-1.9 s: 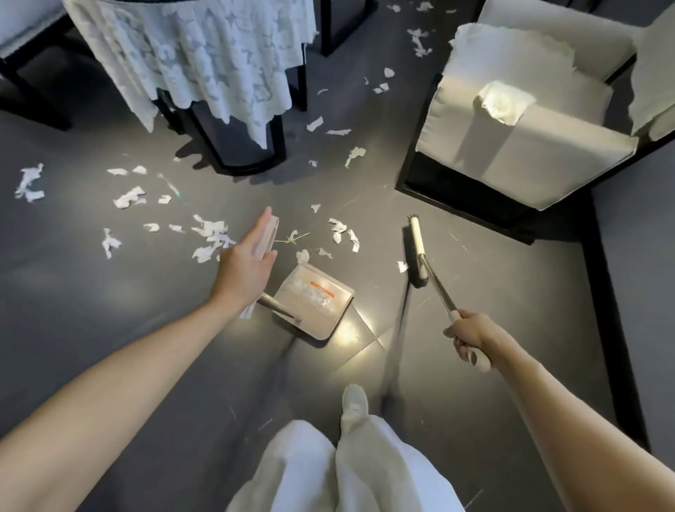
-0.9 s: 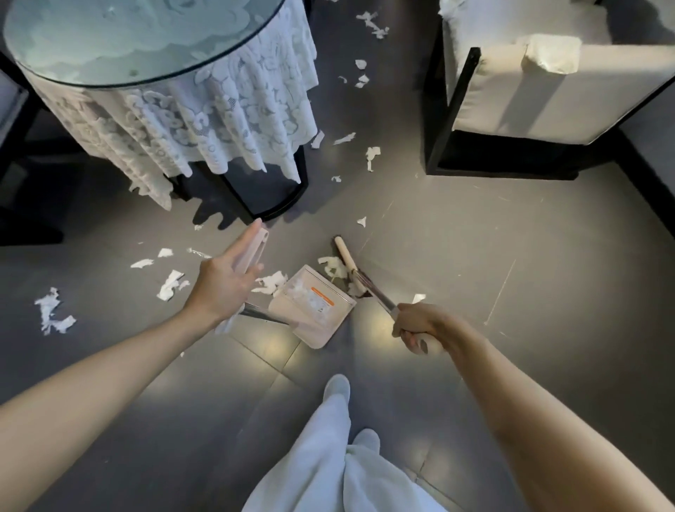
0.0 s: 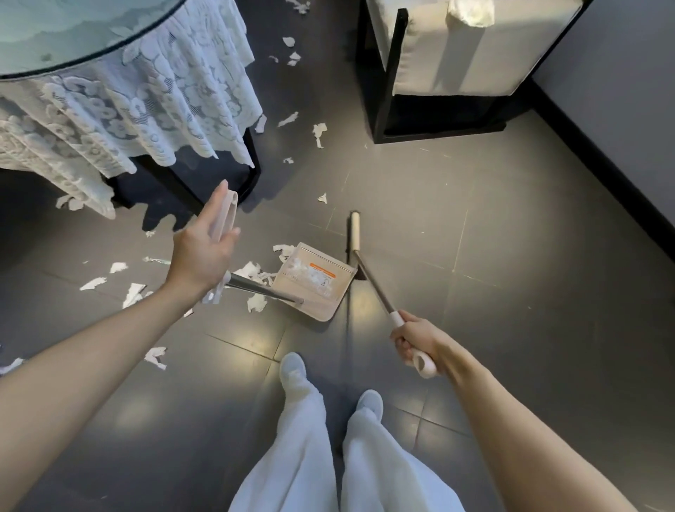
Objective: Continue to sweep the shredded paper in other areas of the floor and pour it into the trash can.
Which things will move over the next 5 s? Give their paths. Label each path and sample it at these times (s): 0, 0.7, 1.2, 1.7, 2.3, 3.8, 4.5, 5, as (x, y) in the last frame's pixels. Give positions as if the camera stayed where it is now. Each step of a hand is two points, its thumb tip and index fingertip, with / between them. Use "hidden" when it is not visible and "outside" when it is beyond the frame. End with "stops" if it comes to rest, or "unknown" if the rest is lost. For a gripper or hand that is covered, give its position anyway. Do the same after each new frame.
broom with metal pole and white grip: (373, 283) (300, 162) (262, 185) (154, 294) (149, 344) outside outside outside
beige long-handled dustpan: (310, 283) (192, 179) (137, 179) outside outside outside outside outside
left hand: (234, 227)/(221, 179) (142, 139)/(130, 84) (74, 133)/(60, 85) outside outside outside outside outside
right hand: (397, 342)/(386, 320) (320, 202)/(320, 194) (291, 223)/(282, 209) (156, 355)/(169, 329) (158, 406)/(159, 397) outside outside outside

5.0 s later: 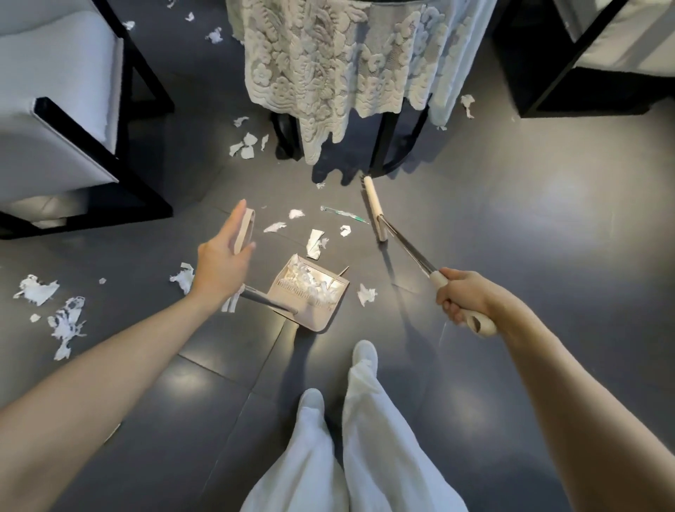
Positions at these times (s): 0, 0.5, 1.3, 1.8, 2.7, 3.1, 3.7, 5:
broom with metal pole and white grip: (411, 250) (378, 214) (324, 173) (248, 212) (349, 325) (326, 336) (209, 347) outside
beige long-handled dustpan: (304, 293) (314, 240) (269, 239) (199, 213) (261, 315) (264, 306) (183, 321) outside
left hand: (250, 242)/(242, 199) (261, 189)/(253, 150) (195, 196)/(176, 159) (161, 154)/(147, 113) (248, 252)/(262, 213) (281, 244)/(299, 208) (150, 256)/(146, 210) unknown
right hand: (443, 303)/(427, 281) (421, 248)/(406, 247) (368, 203)/(353, 191) (281, 241)/(275, 243) (363, 408)/(375, 359) (315, 390)/(318, 377) (210, 428)/(223, 378) outside

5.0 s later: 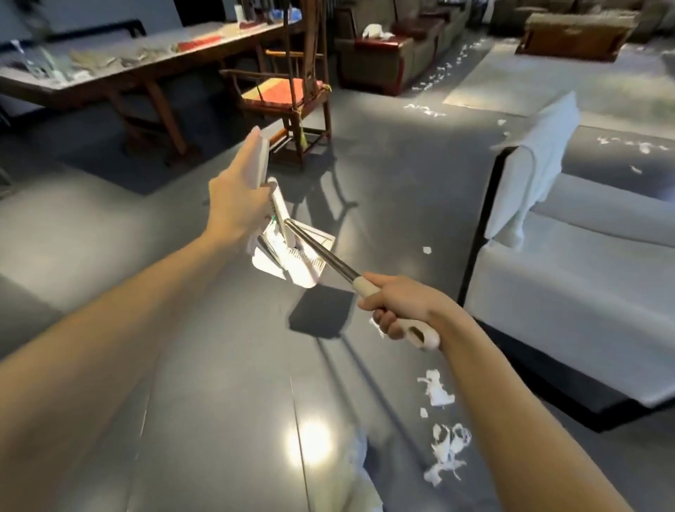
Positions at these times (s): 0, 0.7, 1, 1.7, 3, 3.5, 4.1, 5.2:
broom with metal pole and white grip: (329, 258) (407, 89) (449, 60) (572, 29) outside outside outside outside
beige long-handled dustpan: (291, 254) (391, 93) (440, 66) (563, 34) outside outside outside outside
left hand: (272, 180)/(248, 126) (390, 49)/(385, 24) (442, 30)/(442, 10) (579, 8)/outside outside outside outside outside
right hand: (362, 304)/(353, 283) (413, 103)/(416, 101) (449, 77)/(450, 70) (568, 40)/(569, 39) outside outside outside outside

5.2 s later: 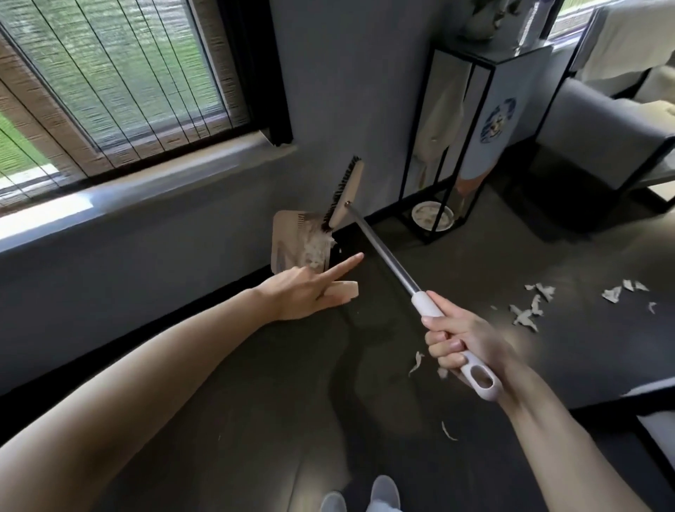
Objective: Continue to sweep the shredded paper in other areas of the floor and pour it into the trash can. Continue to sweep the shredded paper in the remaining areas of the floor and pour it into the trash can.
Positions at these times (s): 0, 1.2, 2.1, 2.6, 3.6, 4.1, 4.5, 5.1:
broom with metal pole and white grip: (386, 254) (395, 291) (401, 321) (407, 459) hidden hidden hidden hidden
beige long-handled dustpan: (299, 243) (312, 246) (313, 260) (265, 417) hidden hidden hidden hidden
left hand: (348, 296)/(360, 251) (365, 363)/(375, 311) (361, 338)/(371, 285) (331, 299)/(353, 221) unknown
right hand: (419, 321)/(416, 288) (413, 359)/(414, 324) (418, 390)/(419, 354) outside unknown

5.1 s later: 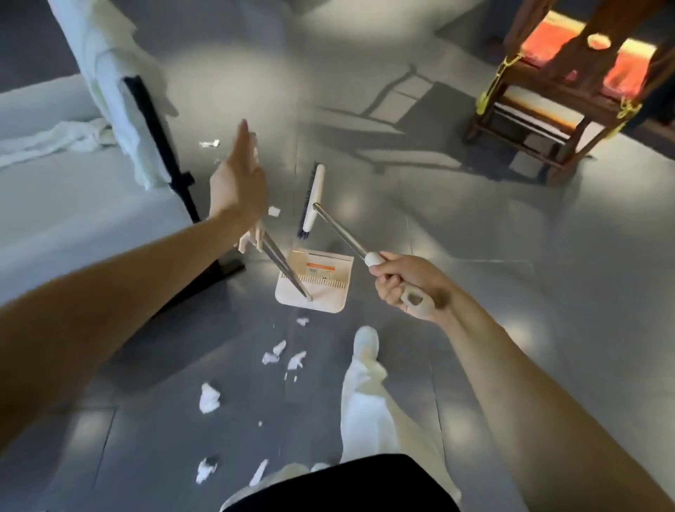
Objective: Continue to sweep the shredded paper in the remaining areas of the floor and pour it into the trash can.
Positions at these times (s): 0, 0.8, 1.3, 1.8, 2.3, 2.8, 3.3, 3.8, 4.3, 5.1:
broom with metal pole and white grip: (344, 233) outside outside outside outside outside outside outside outside outside
beige long-handled dustpan: (312, 281) (225, 8) outside outside outside outside outside outside outside outside
crumpled white paper wad: hidden (55, 115) (55, 115) (55, 115) outside outside outside outside hidden hidden
left hand: (246, 170)/(239, 117) outside outside outside outside outside outside outside outside outside
right hand: (371, 273)/(375, 263) outside outside outside outside outside outside outside outside outside

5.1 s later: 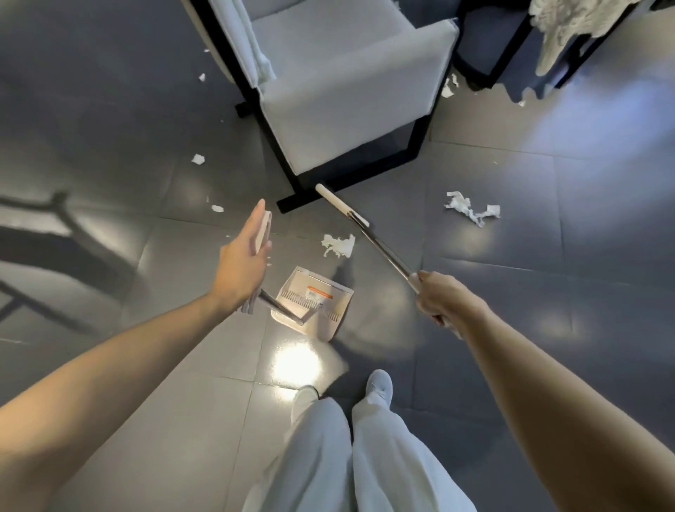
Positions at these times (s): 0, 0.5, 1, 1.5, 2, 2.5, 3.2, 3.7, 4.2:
broom with metal pole and white grip: (386, 253) (361, 268) (497, 204) (578, 156) (533, 158) (463, 193) (217, 318) (141, 296) (93, 292)
beige long-handled dustpan: (309, 304) (290, 265) (395, 196) (498, 141) (478, 139) (399, 151) (113, 311) outside (33, 277)
long twisted white paper scrap: (470, 210) (470, 210) (470, 210) (541, 136) hidden hidden hidden hidden hidden
left hand: (266, 240)/(260, 199) (268, 198)/(273, 157) (385, 128)/(402, 84) (496, 75)/(516, 42) (484, 75)/(505, 41) (397, 94)/(420, 54) (88, 231)/(81, 186) outside (11, 211)/(6, 169)
right hand: (438, 301)/(420, 295) (416, 328)/(404, 306) (492, 266)/(491, 255) (588, 199)/(574, 198) (568, 204)/(554, 187) (467, 253)/(484, 234) (202, 387)/(232, 357) (122, 363)/(154, 337) (100, 346)/(114, 325)

